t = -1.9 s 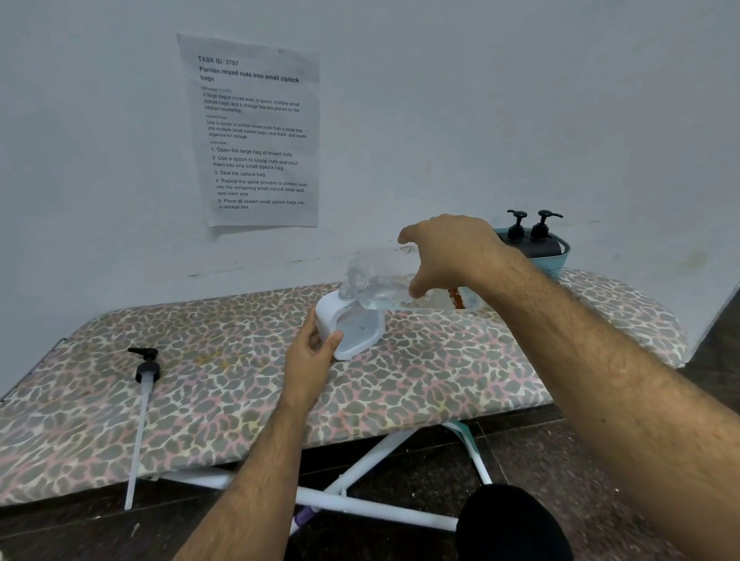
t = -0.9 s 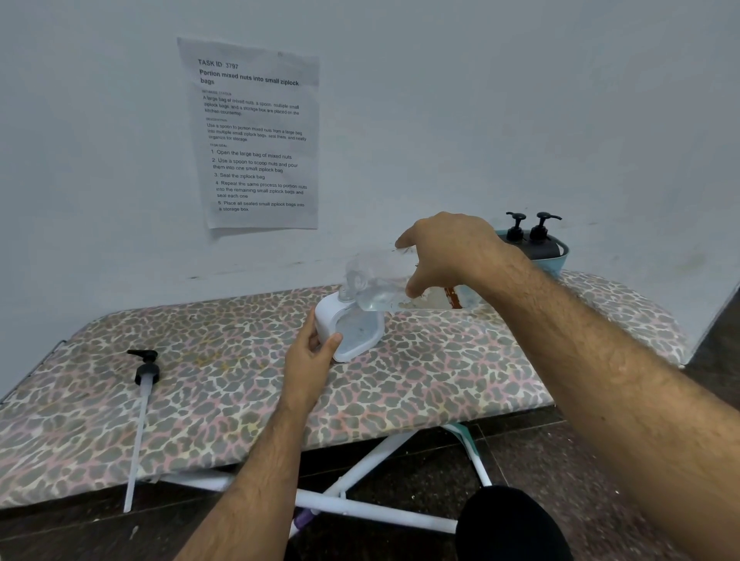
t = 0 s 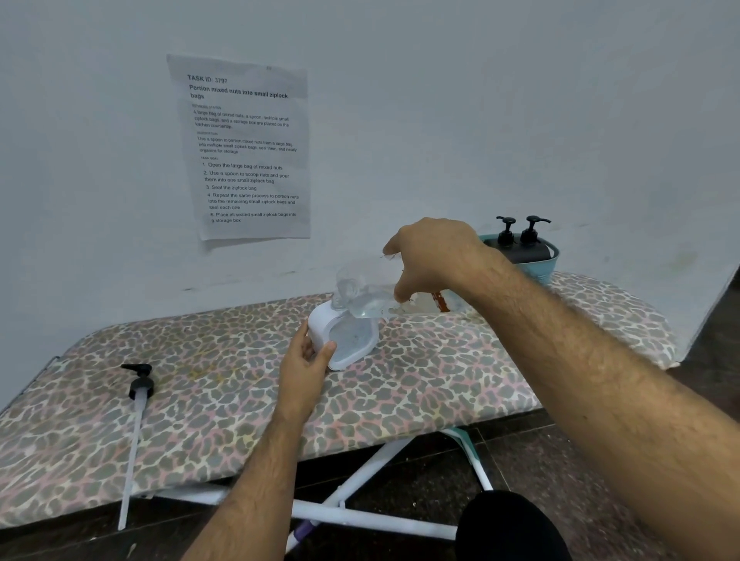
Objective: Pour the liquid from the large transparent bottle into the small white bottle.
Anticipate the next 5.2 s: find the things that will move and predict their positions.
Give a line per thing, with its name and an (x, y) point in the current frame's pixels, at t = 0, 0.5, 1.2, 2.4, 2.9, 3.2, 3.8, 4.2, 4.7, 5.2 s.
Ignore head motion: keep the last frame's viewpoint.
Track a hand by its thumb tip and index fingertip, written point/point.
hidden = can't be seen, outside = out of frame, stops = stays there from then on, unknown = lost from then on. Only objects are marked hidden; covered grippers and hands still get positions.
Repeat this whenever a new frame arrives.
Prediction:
large transparent bottle: (399, 286) (399, 283) (397, 280) (395, 274) (396, 273) (396, 271) (395, 268) (395, 264) (394, 261) (395, 258)
right hand: (392, 291)/(382, 243) (394, 289)/(387, 250) (392, 288)/(377, 243) (387, 286)/(378, 248) (388, 285)/(377, 246) (387, 282)/(375, 239) (392, 276)/(379, 239) (395, 275)/(379, 239) (399, 271)/(380, 236) (402, 256)/(376, 231)

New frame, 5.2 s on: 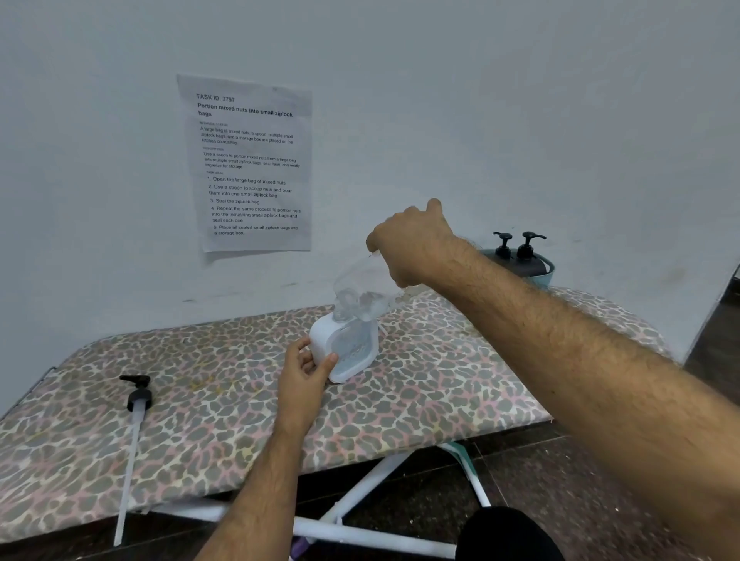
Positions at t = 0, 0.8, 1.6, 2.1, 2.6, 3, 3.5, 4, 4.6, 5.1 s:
large transparent bottle: (395, 272) (394, 269) (386, 263) (383, 259) (377, 259) (376, 259) (370, 259) (368, 257) (368, 254) (362, 253)
right hand: (403, 270)/(377, 246) (400, 249)/(373, 242) (395, 241)/(368, 239) (388, 241)/(361, 236) (381, 236)/(359, 239) (377, 237)/(350, 238) (368, 234)/(338, 236) (369, 238)/(345, 240) (365, 239)/(334, 241) (350, 240)/(333, 241)

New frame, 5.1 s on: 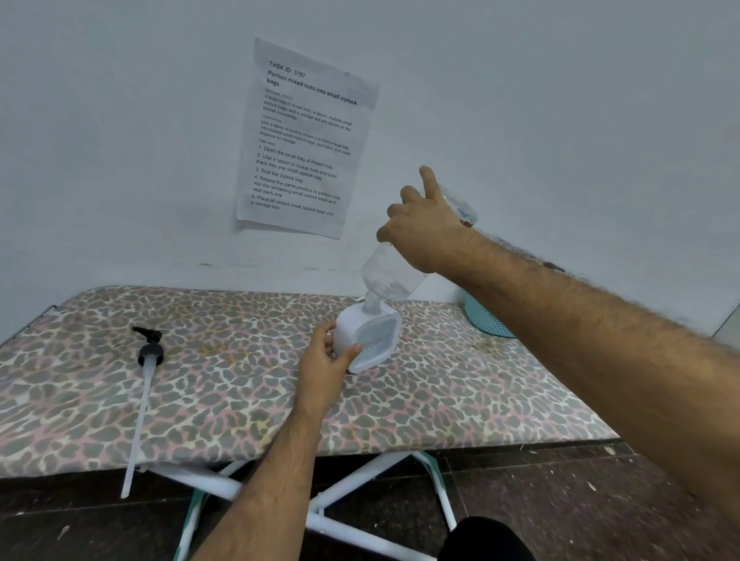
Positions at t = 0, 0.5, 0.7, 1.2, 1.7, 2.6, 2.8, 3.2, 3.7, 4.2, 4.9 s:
large transparent bottle: (412, 250) (408, 247) (404, 246) (404, 245) (404, 246) (393, 242) (393, 242) (415, 254) (441, 293) (439, 330) (502, 327)
right hand: (405, 235)/(384, 233) (399, 236)/(377, 233) (395, 236)/(370, 232) (397, 233)/(387, 231) (396, 232)/(380, 236) (385, 229)/(375, 239) (387, 228)/(376, 237) (419, 234)/(388, 233) (467, 283)/(437, 259) (448, 353)/(455, 306) (482, 345)/(521, 334)

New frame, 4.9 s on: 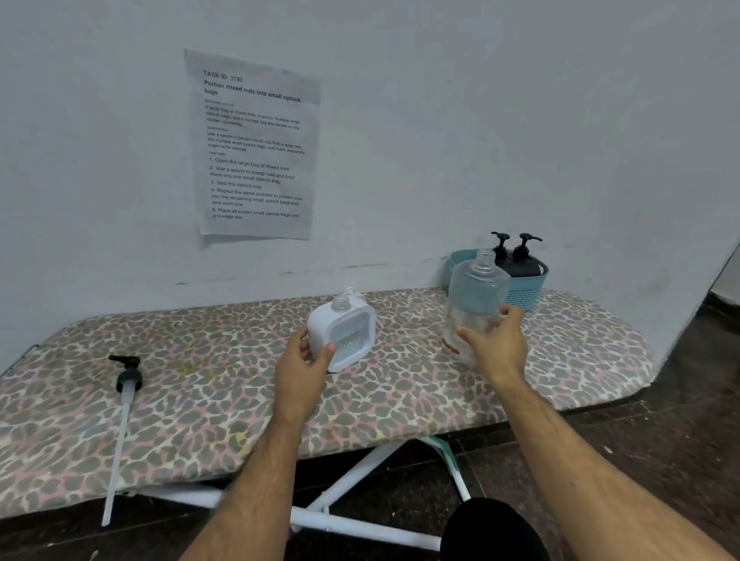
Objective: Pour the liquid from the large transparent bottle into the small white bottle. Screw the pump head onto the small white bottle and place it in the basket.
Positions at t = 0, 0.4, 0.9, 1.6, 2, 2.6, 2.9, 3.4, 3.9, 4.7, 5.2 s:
white pump head: (348, 291) (348, 291) (348, 291) (348, 291) (348, 291) (349, 288) (361, 288) (372, 240) (345, 245) (340, 290) (338, 288)
right hand: (457, 327)/(497, 311) (457, 327)/(497, 307) (452, 332)/(498, 313) (378, 292)/(379, 291) (366, 285)/(367, 287) (349, 301)/(367, 301) (358, 290)/(363, 297) (378, 241)/(374, 238) (350, 253)/(346, 245) (345, 296)/(340, 294) (333, 300)/(349, 298)

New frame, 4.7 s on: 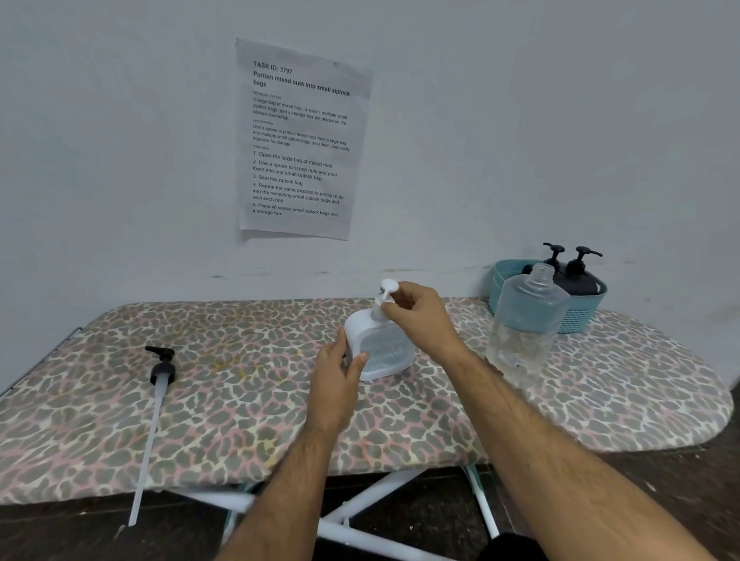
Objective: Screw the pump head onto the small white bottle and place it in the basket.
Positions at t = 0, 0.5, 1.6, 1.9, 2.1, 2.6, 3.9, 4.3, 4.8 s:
left hand: (362, 349)/(352, 323) (359, 342)/(351, 320) (359, 341)/(349, 321) (360, 342)/(349, 320) (360, 342)/(348, 321) (381, 325)/(372, 303) (380, 328)/(362, 300) (381, 327)/(360, 300) (371, 332)/(363, 309)
right hand: (384, 305)/(379, 301) (371, 307)/(388, 306) (383, 305)/(388, 265) (378, 306)/(389, 268) (381, 308)/(386, 274) (380, 310)/(379, 295) (372, 311)/(392, 313) (372, 308)/(384, 310) (404, 327)/(396, 304)

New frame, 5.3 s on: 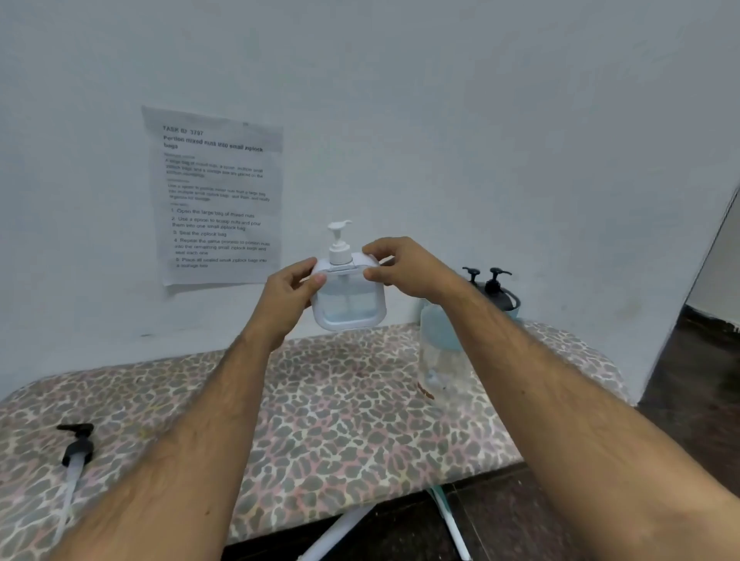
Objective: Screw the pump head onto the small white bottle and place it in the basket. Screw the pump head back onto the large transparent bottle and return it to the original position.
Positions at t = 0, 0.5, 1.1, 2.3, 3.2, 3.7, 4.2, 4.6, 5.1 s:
large transparent bottle: (446, 359) (446, 359) (446, 359) (446, 359) (446, 359) (446, 359) (446, 359) (442, 349) (313, 364)
small white bottle: (348, 294) (427, 239) (452, 267) (449, 295) (450, 305) stops
white pump head: (339, 244) (429, 189) (453, 230) (447, 270) (450, 282) stops
left hand: (321, 274)/(319, 258) (404, 214)/(405, 211) (432, 243)/(431, 246) (445, 283)/(447, 281) (450, 288)/(444, 285) (430, 289)/(432, 284) (414, 311)/(427, 321) (422, 343)/(421, 327) (284, 363)/(284, 344)
right hand: (364, 272)/(362, 257) (442, 221)/(451, 205) (450, 257)/(466, 244) (439, 297)/(455, 286) (464, 304)/(458, 304) (470, 294)/(460, 292) (495, 311)/(462, 318) (427, 362)/(453, 329) (289, 383)/(324, 333)

